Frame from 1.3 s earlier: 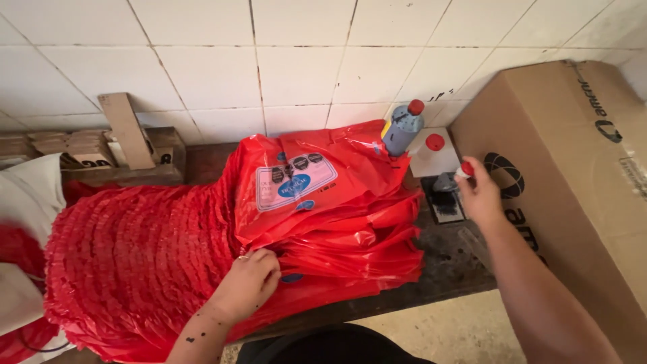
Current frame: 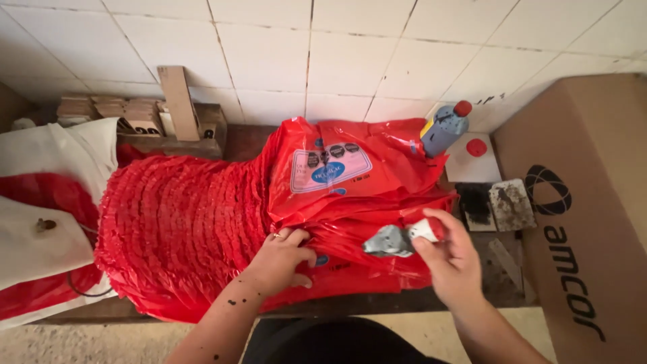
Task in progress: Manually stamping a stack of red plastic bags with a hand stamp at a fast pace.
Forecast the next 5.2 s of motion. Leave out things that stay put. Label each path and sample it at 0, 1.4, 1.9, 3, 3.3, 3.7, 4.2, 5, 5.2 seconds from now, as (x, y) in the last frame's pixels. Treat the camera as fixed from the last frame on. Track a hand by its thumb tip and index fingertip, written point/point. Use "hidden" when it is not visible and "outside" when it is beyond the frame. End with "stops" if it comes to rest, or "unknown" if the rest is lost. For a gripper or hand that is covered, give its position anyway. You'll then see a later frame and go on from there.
hand stamp with red and white handle: (402, 238) (343, 267) (358, 226) (494, 172) (500, 189) (490, 188) (356, 266) (363, 264) (332, 272)
left hand: (309, 288)/(308, 268) (306, 245)/(304, 245) (303, 269)/(303, 264) (303, 267)/(302, 267) (305, 256)/(300, 255) (302, 255)/(299, 254) (295, 272)/(313, 257) (297, 259)/(296, 265) (296, 252)/(298, 253)
right hand: (418, 242)/(424, 215) (345, 273)/(348, 248) (367, 227)/(373, 198) (502, 175)/(519, 152) (505, 189)/(515, 168) (494, 189)/(504, 170) (360, 273)/(363, 244) (370, 270)/(374, 240) (332, 281)/(337, 256)

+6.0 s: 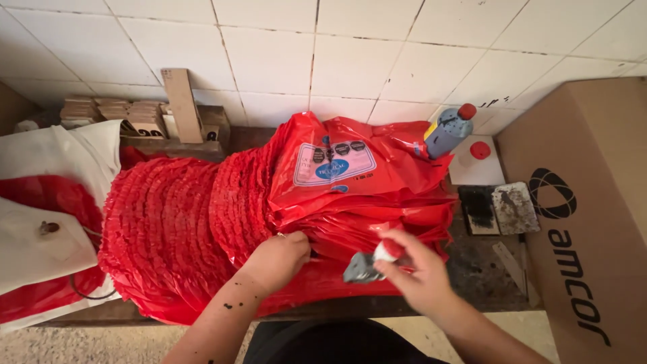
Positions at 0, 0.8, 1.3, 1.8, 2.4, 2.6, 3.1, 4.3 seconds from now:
hand stamp with red and white handle: (372, 261) (369, 250) (350, 240) (507, 187) (493, 189) (495, 186) (371, 273) (337, 267)
left hand: (309, 256)/(300, 260) (309, 254)/(305, 261) (305, 286)/(310, 267) (310, 269)/(307, 270) (307, 258)/(303, 256) (305, 269)/(308, 257) (302, 274)/(315, 239) (304, 251)/(307, 250)
right hand: (378, 265)/(379, 236) (378, 249)/(381, 221) (352, 240)/(352, 213) (512, 189)/(524, 167) (496, 190)/(504, 172) (498, 187)/(507, 169) (374, 279)/(377, 248) (335, 277)/(338, 255)

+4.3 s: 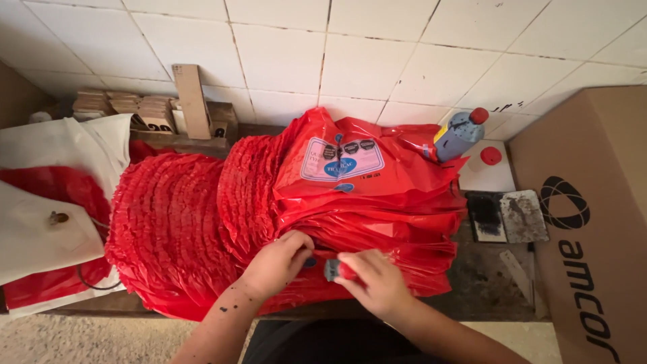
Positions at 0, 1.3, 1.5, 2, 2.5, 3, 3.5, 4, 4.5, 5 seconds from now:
hand stamp with red and white handle: (340, 270) (377, 241) (347, 271) (357, 236) (325, 270) (479, 188) (505, 197) (520, 185) (329, 275) (372, 254)
left hand: (307, 252)/(310, 251) (307, 271)/(304, 271) (308, 254)/(307, 254) (301, 281)/(302, 274) (304, 256)/(305, 251) (304, 279)/(302, 278) (307, 265)/(306, 261) (304, 255)/(299, 255) (304, 264)/(305, 235) (301, 272)/(302, 274)
right hand: (338, 280)/(341, 257) (388, 238)/(389, 212) (349, 276)/(353, 247) (363, 237)/(366, 211) (320, 277)/(326, 256) (487, 191)/(507, 171) (509, 199)/(519, 181) (526, 185)/(544, 169) (326, 283)/(330, 261) (381, 257)/(388, 226)

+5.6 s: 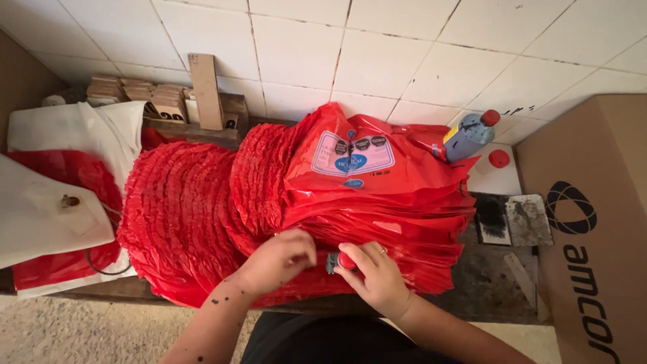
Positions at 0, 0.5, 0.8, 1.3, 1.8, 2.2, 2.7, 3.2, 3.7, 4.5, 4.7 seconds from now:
hand stamp with red and white handle: (340, 262) (367, 257) (337, 261) (378, 255) (354, 243) (532, 189) (515, 198) (499, 201) (337, 263) (345, 275) (332, 262)
left hand: (307, 261)/(314, 266) (311, 254)/(307, 254) (313, 267)/(316, 267) (315, 256)/(311, 259) (316, 283)/(321, 273) (309, 280)/(316, 266) (311, 264)/(309, 270) (313, 246)/(312, 250) (309, 267)/(314, 268) (305, 241)/(304, 247) (310, 258)/(313, 254)
right hand: (337, 270)/(342, 246) (373, 265)/(380, 234) (335, 268)/(339, 246) (385, 258)/(391, 228) (355, 244)/(359, 218) (536, 192)/(553, 172) (519, 200)/(529, 181) (518, 200)/(535, 182) (335, 270)/(339, 249) (344, 285)/(350, 258) (331, 269)/(334, 246)

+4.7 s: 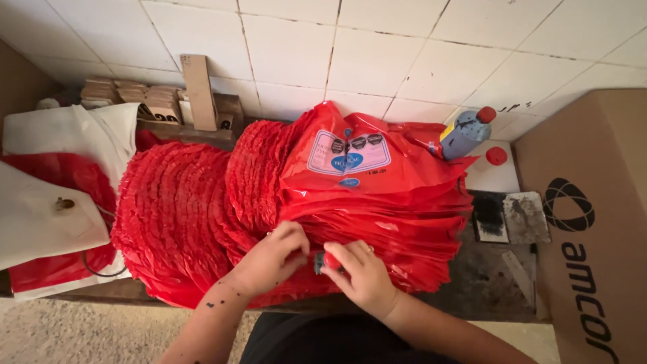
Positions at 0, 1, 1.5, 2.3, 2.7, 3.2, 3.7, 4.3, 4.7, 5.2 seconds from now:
hand stamp with red and white handle: (326, 262) (343, 238) (335, 266) (529, 196) (508, 196) (524, 182) (326, 270) (353, 261) (328, 249) (339, 266)
left hand: (303, 258)/(306, 254) (303, 285)/(303, 272) (301, 242)/(301, 244) (302, 266)/(302, 266) (297, 253)/(292, 256) (301, 247)/(295, 248) (301, 249)/(298, 235) (304, 257)/(299, 255) (299, 285)/(299, 267) (301, 244)/(297, 247)
right hand: (324, 269)/(327, 246) (346, 239)/(348, 214) (333, 276)/(339, 254) (533, 197)/(549, 177) (511, 200)/(521, 182) (532, 181)/(551, 165) (323, 277)/(328, 258) (357, 264)/(363, 232) (324, 252)/(327, 224) (342, 277)/(348, 248)

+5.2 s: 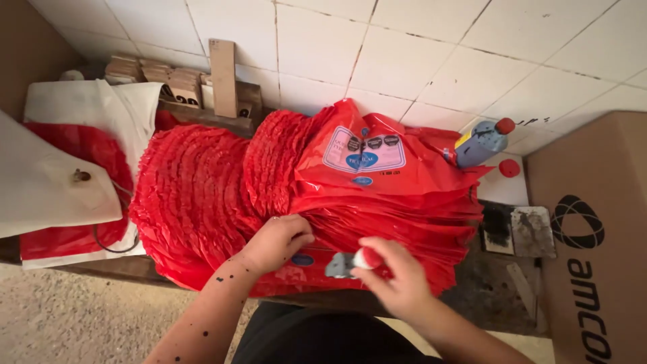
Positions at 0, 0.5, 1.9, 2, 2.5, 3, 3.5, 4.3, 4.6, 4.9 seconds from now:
hand stamp with red and white handle: (353, 262) (366, 228) (524, 200) (447, 234) (342, 243) (337, 262) (369, 227) (402, 218) (552, 210) (522, 210)
left hand: (313, 237)/(309, 240) (299, 288)/(305, 265) (301, 272)/(323, 239) (305, 270)/(323, 234) (299, 270)/(306, 251) (305, 234)/(302, 237) (301, 261)/(303, 258) (298, 273)/(304, 254) (306, 259)/(302, 257) (309, 248)/(308, 245)
right hand: (354, 272)/(363, 245) (373, 230)/(378, 203) (542, 201)/(561, 185) (459, 234)/(470, 210) (337, 247)/(342, 222) (336, 272)/(342, 249) (378, 229)/(383, 203) (413, 220)/(429, 195) (555, 211)/(574, 193) (523, 213)/(538, 195)

